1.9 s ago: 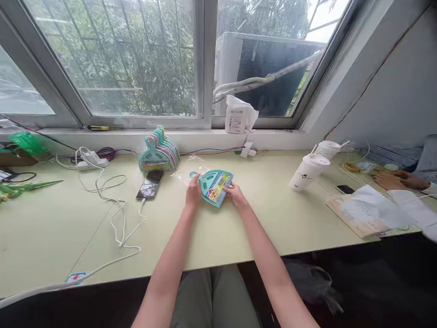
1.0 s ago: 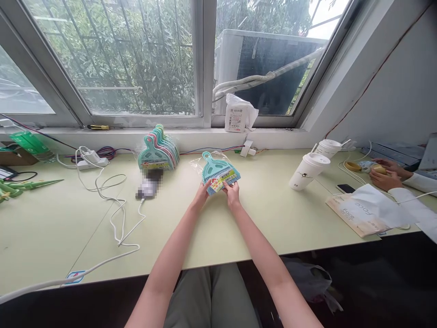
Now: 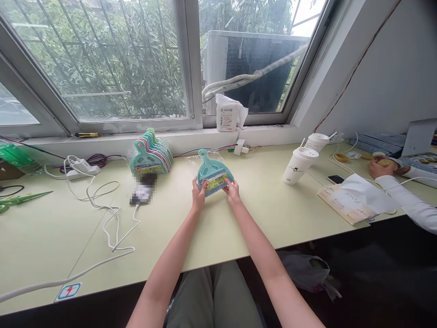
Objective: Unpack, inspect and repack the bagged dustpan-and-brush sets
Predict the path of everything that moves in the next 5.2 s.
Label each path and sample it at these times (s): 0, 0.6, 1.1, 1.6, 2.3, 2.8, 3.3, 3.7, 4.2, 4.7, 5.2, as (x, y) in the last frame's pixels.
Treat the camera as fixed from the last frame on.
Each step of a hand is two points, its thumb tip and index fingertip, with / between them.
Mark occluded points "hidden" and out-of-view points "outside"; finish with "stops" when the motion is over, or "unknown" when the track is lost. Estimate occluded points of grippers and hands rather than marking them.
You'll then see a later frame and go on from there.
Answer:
teal dustpan-and-brush set: (214, 174) (217, 174) (212, 172) (212, 174) (213, 173) (214, 171) (212, 172) (210, 174) (198, 176) (204, 181) (211, 177)
clear plastic bag: (212, 169) (215, 170) (212, 168) (210, 169) (211, 171) (213, 172) (210, 174) (209, 177) (198, 178) (204, 182) (211, 178)
colorful paper label card: (216, 182) (219, 183) (215, 181) (216, 180) (217, 178) (217, 178) (215, 179) (214, 181) (203, 180) (207, 189) (214, 186)
left hand: (206, 182)/(200, 176) (210, 185)/(203, 176) (205, 182)/(198, 175) (206, 183)/(199, 176) (206, 182)/(200, 176) (205, 180)/(206, 176) (208, 184)/(207, 178) (208, 185)/(205, 179) (195, 183)/(193, 178) (203, 188)/(203, 183) (207, 194)/(207, 182)
right hand: (224, 178)/(227, 178) (229, 176)/(230, 179) (224, 176)/(223, 175) (219, 180)/(222, 177) (219, 180)/(222, 177) (220, 180)/(223, 176) (219, 183)/(221, 178) (219, 184)/(220, 179) (220, 188)/(221, 176) (219, 184)/(220, 186) (223, 184)/(232, 175)

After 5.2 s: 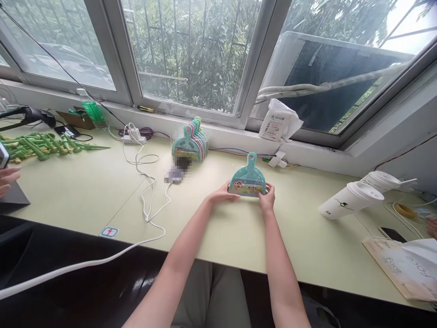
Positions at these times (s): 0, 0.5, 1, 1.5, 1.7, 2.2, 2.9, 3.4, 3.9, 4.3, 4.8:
teal dustpan-and-brush set: (248, 179) (235, 178) (206, 159) (187, 150) (185, 150) (185, 148) stops
clear plastic bag: (248, 180) (235, 179) (206, 160) (187, 151) (184, 151) (185, 149) stops
colorful paper label card: (247, 189) (233, 186) (206, 168) (187, 160) (184, 159) (184, 157) stops
smartphone with charging cable: (178, 170) (178, 170) (178, 170) (170, 176) (170, 177) (174, 172) stops
left hand: (239, 194)/(239, 183) (221, 180)/(222, 177) (183, 181)/(164, 169) (172, 188)/(159, 175) (173, 187)/(159, 175) (175, 184)/(164, 172) (175, 183)/(164, 171) (207, 182)/(213, 177) (214, 180)/(221, 177) stops
right hand: (254, 189)/(264, 184) (240, 192)/(244, 188) (214, 172)/(219, 169) (202, 167)/(205, 162) (196, 166)/(199, 161) (197, 162)/(201, 159) (199, 169)/(203, 164) (245, 184)/(245, 181) (240, 186)/(237, 183) stops

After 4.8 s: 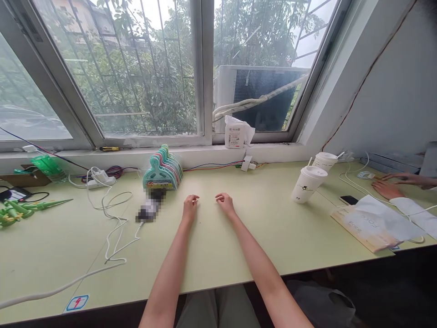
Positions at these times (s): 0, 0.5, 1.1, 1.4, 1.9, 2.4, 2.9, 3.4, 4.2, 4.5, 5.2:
teal dustpan-and-brush set: (158, 175) (158, 175) (160, 174) (160, 174) (164, 174) (197, 167) (206, 192) (204, 192) (207, 191) (210, 193) (233, 185)
clear plastic bag: (158, 175) (158, 175) (160, 174) (160, 175) (164, 175) (198, 167) (206, 192) (205, 192) (206, 189) (208, 190) (194, 192)
colorful paper label card: (159, 184) (159, 184) (161, 185) (161, 185) (165, 184) (200, 174) (215, 195) (222, 195) (256, 197) stops
left hand: (195, 201)/(201, 198) (171, 195)/(171, 188) (153, 176)/(147, 168) (150, 177)/(149, 173) (157, 176)/(155, 174) (190, 167)/(186, 165) (200, 194)/(197, 195) (196, 193)/(193, 194) (201, 193)/(197, 193) (200, 192)/(201, 194) (177, 192)/(167, 187)
right hand: (219, 200)/(216, 198) (221, 200)/(216, 197) (219, 198)/(215, 195) (220, 198)/(217, 193) (220, 198)/(216, 193) (216, 191)/(217, 187) (215, 194)/(218, 188) (223, 194)/(224, 193) (223, 191)/(223, 190) (223, 190)/(224, 188) (242, 191)/(246, 188)

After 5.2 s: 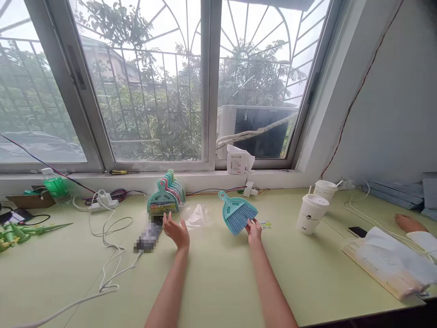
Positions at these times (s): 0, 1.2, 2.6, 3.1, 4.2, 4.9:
teal dustpan-and-brush set: (238, 212) (230, 232) (253, 248) (254, 252) (230, 236) (216, 223)
colorful paper label card: (264, 225) (264, 225) (264, 225) (264, 225) (264, 225) (244, 218)
left hand: (181, 219)/(171, 213) (222, 225)/(225, 216) (236, 247)/(237, 246) (227, 243)/(234, 237) (226, 233)/(220, 220) (214, 226)/(211, 220)
right hand: (247, 219)/(250, 217) (235, 221)/(233, 224) (245, 238)/(244, 237) (244, 245)/(245, 243) (226, 227)/(229, 225) (246, 218)/(243, 217)

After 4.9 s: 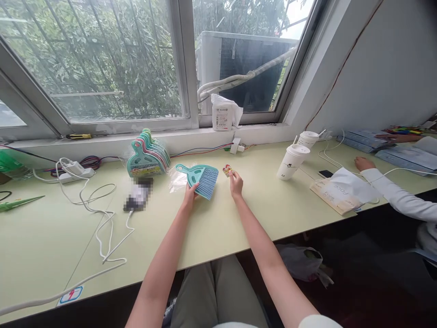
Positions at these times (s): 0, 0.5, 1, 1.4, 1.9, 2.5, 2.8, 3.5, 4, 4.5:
teal dustpan-and-brush set: (201, 179) (199, 178) (208, 176) (216, 179) (214, 182) (206, 178) (205, 176) (210, 171) (207, 172) (214, 171)
clear plastic bag: (179, 179) (179, 179) (179, 179) (179, 182) (178, 184) (185, 170) (186, 166) (202, 165) (201, 166) (211, 169)
colorful paper label card: (229, 171) (206, 180) (216, 176) (224, 178) (221, 180) (211, 181) (211, 178) (216, 176) (211, 179) (216, 182)
left hand: (199, 182)/(196, 177) (201, 186)/(195, 177) (190, 180)/(189, 175) (193, 184)/(193, 187) (180, 188)/(183, 180) (194, 180)/(185, 173) (187, 176)/(187, 172) (209, 184)/(208, 177) (200, 183)/(198, 180) (206, 184)/(205, 181)
right hand: (230, 172)/(228, 171) (206, 185)/(207, 174) (217, 180)/(220, 176) (224, 181)/(227, 176) (222, 184)/(224, 178) (212, 185)/(214, 181) (212, 183)/(213, 179) (215, 181)/(218, 177) (213, 180)/(215, 177) (224, 175)/(224, 176)

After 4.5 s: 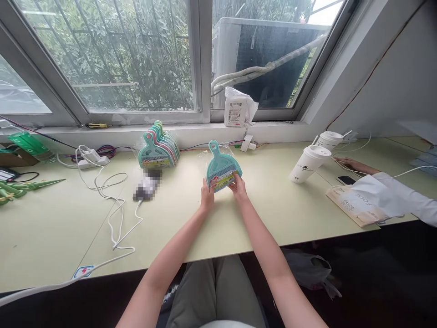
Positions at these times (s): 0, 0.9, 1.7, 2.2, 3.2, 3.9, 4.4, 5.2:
teal dustpan-and-brush set: (223, 168) (224, 163) (217, 169) (219, 170) (217, 175) (217, 168) (212, 161) (206, 137)
clear plastic bag: (221, 165) (224, 163) (215, 172) (217, 175) (216, 176) (216, 170) (211, 161) (206, 136)
colorful paper label card: (225, 179) (227, 170) (221, 176) (223, 177) (219, 181) (216, 177) (212, 169) (206, 144)
left hand: (214, 181)/(213, 177) (213, 178)/(214, 174) (216, 183)/(212, 176) (214, 181)/(211, 177) (212, 183)/(210, 178) (202, 178)/(203, 181) (197, 171)/(198, 172) (194, 144)/(191, 142)
right hand: (233, 173)/(233, 173) (231, 174)/(233, 171) (224, 179)/(227, 177) (226, 179)/(228, 177) (228, 180)/(233, 173) (226, 179)/(230, 174) (221, 168)/(223, 165) (213, 147)/(218, 138)

